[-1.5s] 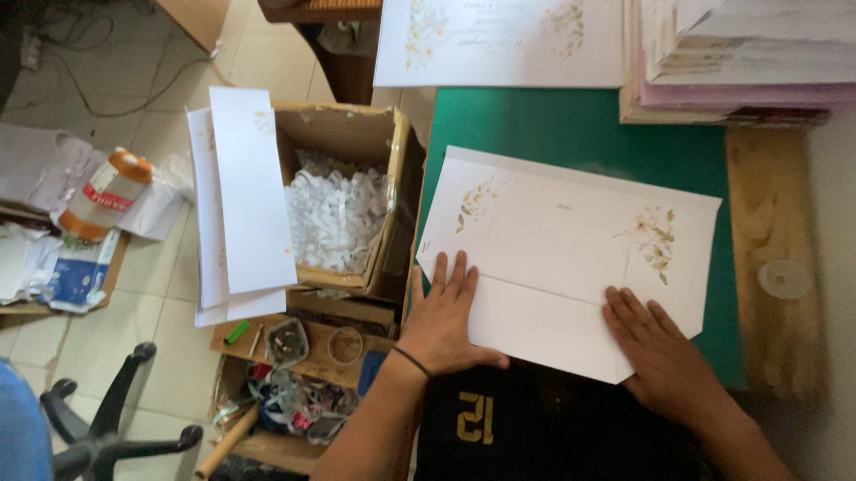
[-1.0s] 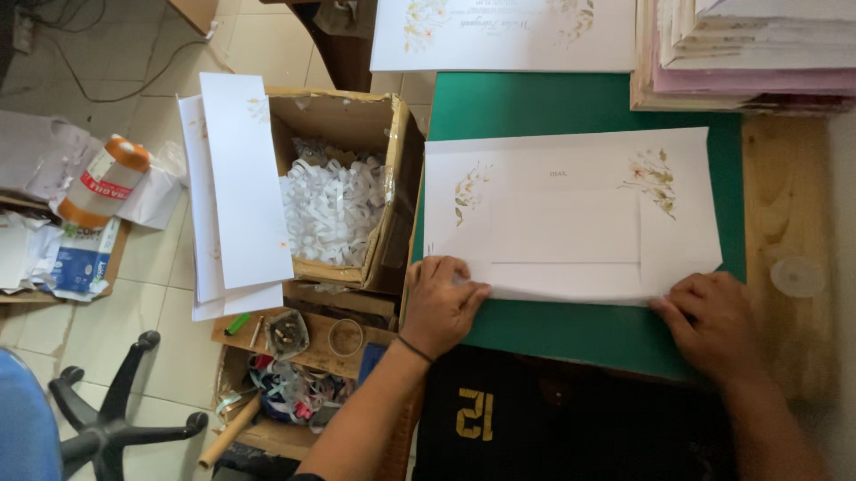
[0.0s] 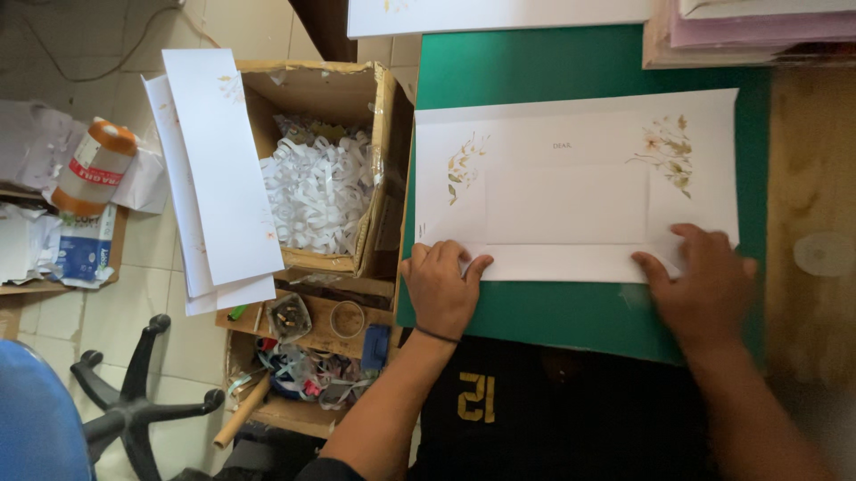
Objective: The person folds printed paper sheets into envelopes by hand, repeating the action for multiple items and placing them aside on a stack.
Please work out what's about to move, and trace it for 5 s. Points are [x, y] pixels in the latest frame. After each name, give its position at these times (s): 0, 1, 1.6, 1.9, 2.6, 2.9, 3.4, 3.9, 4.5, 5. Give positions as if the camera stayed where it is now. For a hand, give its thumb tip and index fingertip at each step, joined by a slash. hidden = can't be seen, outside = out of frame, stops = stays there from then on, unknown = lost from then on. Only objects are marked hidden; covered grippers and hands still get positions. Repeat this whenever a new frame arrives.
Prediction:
white floral printed envelope sheet: [572, 190] [569, 214] [582, 317] [582, 317] [580, 305] [594, 307] [601, 320] [615, 253] [610, 242] [612, 257]
small translucent plastic disc: [823, 254] [823, 254] [823, 254] [823, 254] [823, 254] [823, 254] hidden hidden hidden [508, 178]
left hand: [492, 259]/[466, 262] [467, 296]/[432, 237] [463, 288]/[458, 266] [489, 301]/[471, 290] [498, 270]/[496, 249] [576, 281]/[496, 244] [505, 261]/[484, 209] [558, 284]/[535, 234] [545, 271]/[546, 215] [548, 390]/[468, 287]
right hand: [639, 262]/[677, 241] [715, 292]/[752, 251] [686, 314]/[679, 301] [672, 281]/[680, 282] [655, 272]/[665, 261] [594, 275]/[697, 252] [805, 269]/[836, 251] [591, 370]/[582, 340] [573, 314]/[568, 279] [512, 183]/[500, 162]

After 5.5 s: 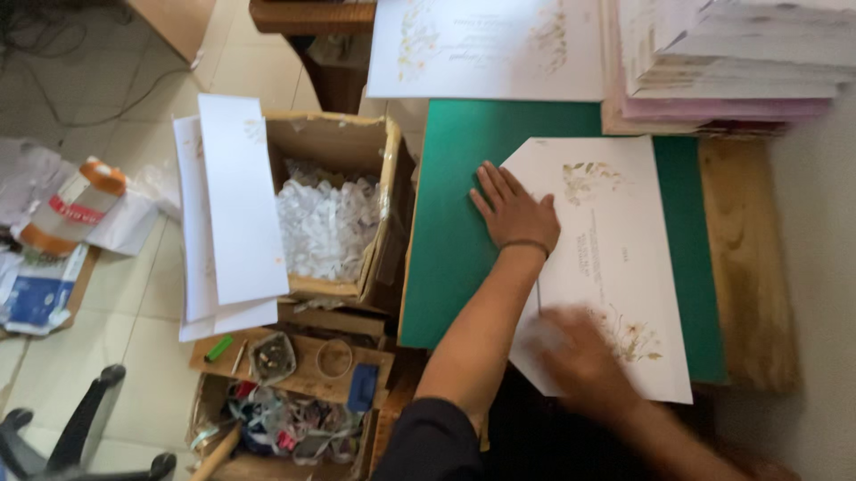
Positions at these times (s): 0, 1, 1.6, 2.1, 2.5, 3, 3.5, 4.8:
white floral printed envelope sheet: [595, 267] [531, 341] [517, 345] [503, 346] [496, 337] [503, 333] [558, 228] [576, 328]
small translucent plastic disc: [539, 334] [745, 230] [745, 230] [706, 302] [711, 295] [716, 286] [722, 278] [711, 278]
left hand: [551, 193]/[500, 165] [532, 265]/[528, 205] [534, 238]/[531, 213] [538, 248]/[533, 202] [533, 239]/[534, 196] [529, 241]/[560, 224] [468, 261]/[459, 237] [540, 287]/[542, 223]
right hand: [542, 357]/[532, 341] [523, 297]/[534, 235] [666, 312]/[674, 294] [713, 307]/[706, 307] [561, 251]/[553, 235] [555, 288]/[549, 278] [704, 291]/[715, 273] [551, 255]/[571, 193]

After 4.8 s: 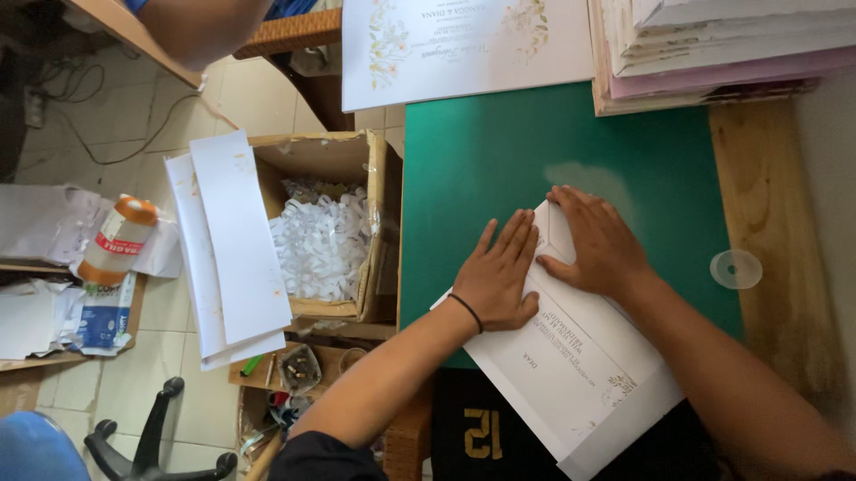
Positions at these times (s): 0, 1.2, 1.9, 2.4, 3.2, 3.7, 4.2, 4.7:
white floral printed envelope sheet: [568, 341] [484, 262] [496, 249] [492, 254] [764, 71] outside stops
white floral envelope sheet with script name: [239, 235] [239, 235] [239, 235] [239, 235] [239, 235] [239, 235] [242, 256] [244, 257]
small translucent plastic disc: [736, 269] [736, 269] [607, 193] [582, 169] [681, 266] [687, 264] [697, 257] [713, 257]
left hand: [533, 295]/[529, 226] [558, 272]/[561, 238] [567, 282]/[557, 237] [559, 287]/[559, 241] [473, 24]/[454, 33] [728, 13]/[677, 61] [267, 284]/[215, 282] [263, 270]/[266, 258]
right hand: [543, 259]/[556, 191] [650, 322]/[658, 299] [587, 206]/[592, 204] [570, 182]/[573, 181] [673, 279]/[669, 266] [678, 276]/[676, 261] [683, 268]/[691, 252] [704, 270]/[719, 262]

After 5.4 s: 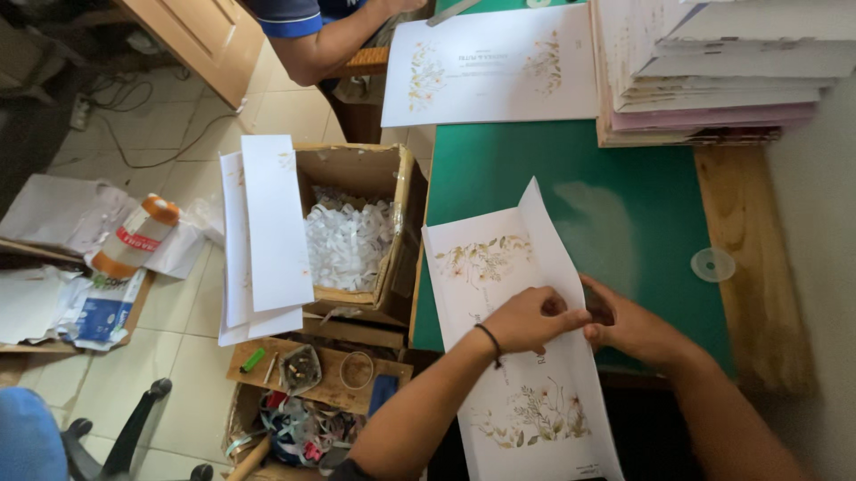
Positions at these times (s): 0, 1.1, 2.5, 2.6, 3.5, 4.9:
white floral envelope sheet with script name: [524, 341] [544, 328] [555, 333] [552, 334] [590, 341] [573, 314]
left hand: [578, 319]/[557, 318] [535, 277]/[556, 228] [505, 327]/[497, 287] [504, 325]/[497, 285] [574, 448]/[574, 422] [535, 269]/[547, 227]
right hand: [587, 329]/[574, 286] [554, 295]/[559, 287] [572, 286]/[561, 240] [597, 304]/[596, 251] [510, 254]/[524, 251] [564, 275]/[556, 237]

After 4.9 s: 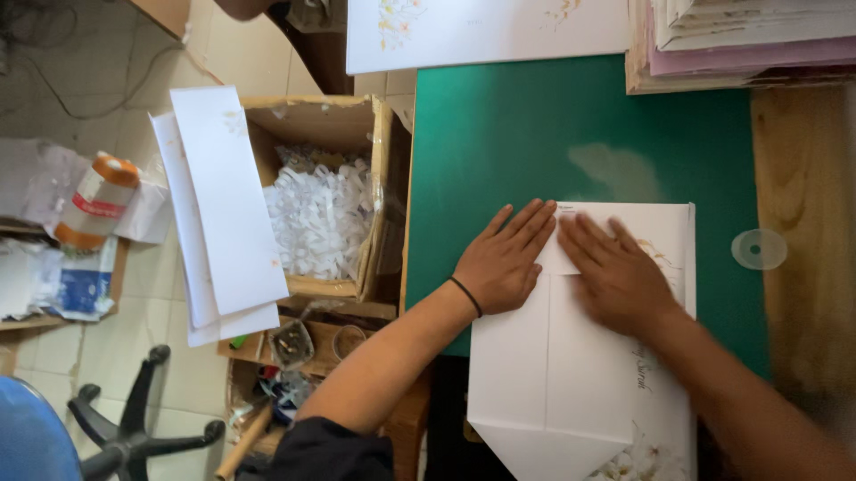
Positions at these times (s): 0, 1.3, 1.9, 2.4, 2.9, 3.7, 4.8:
white floral envelope sheet with script name: [583, 347] [577, 355] [568, 289] [568, 291] [557, 267] [571, 223] [559, 231]
small translucent plastic disc: [758, 249] [742, 233] hidden hidden [801, 276] stops
left hand: [537, 266]/[552, 215] [562, 343]/[575, 248] [532, 295]/[461, 238] [530, 296]/[460, 241] [519, 327]/[445, 267] [488, 298]/[457, 309] [458, 307]/[432, 253]
right hand: [570, 271]/[561, 225] [729, 246]/[730, 222] [490, 180]/[489, 151] [743, 285]/[750, 277] [657, 357]/[634, 323] [641, 295]/[666, 299] [702, 304]/[730, 259]

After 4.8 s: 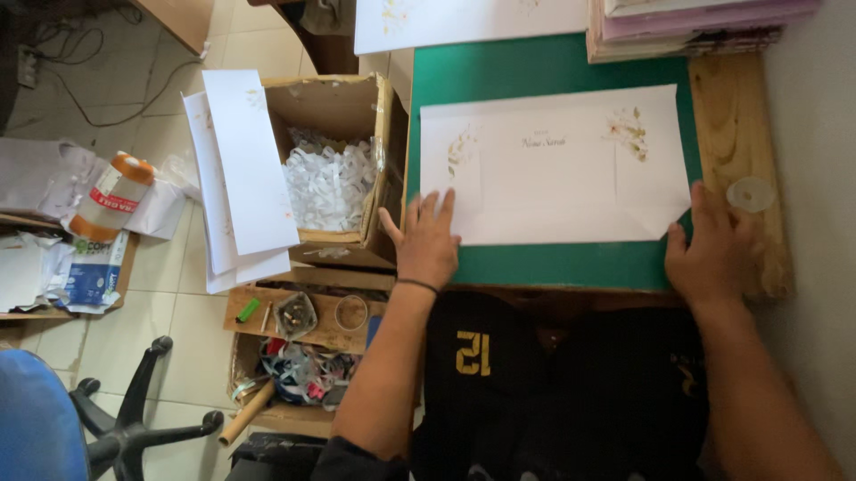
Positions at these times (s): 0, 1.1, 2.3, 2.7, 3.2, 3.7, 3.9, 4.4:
white floral envelope sheet with script name: [551, 168] [565, 267] [570, 263] [571, 253] [567, 277] [587, 191] [586, 193] [592, 190]
left hand: [460, 242]/[439, 190] [467, 223]/[473, 217] [489, 244]/[483, 219] [487, 233]/[410, 201] [495, 243]/[498, 205] [536, 213]/[515, 165] [537, 223]/[519, 164] [544, 219]/[526, 155]
right hand: [679, 233]/[701, 189] [664, 244]/[642, 231] [625, 243]/[633, 224] [639, 227]/[707, 190] [733, 215]/[740, 204] [567, 300]/[560, 276] [566, 230]/[558, 211] [572, 277]/[569, 243]

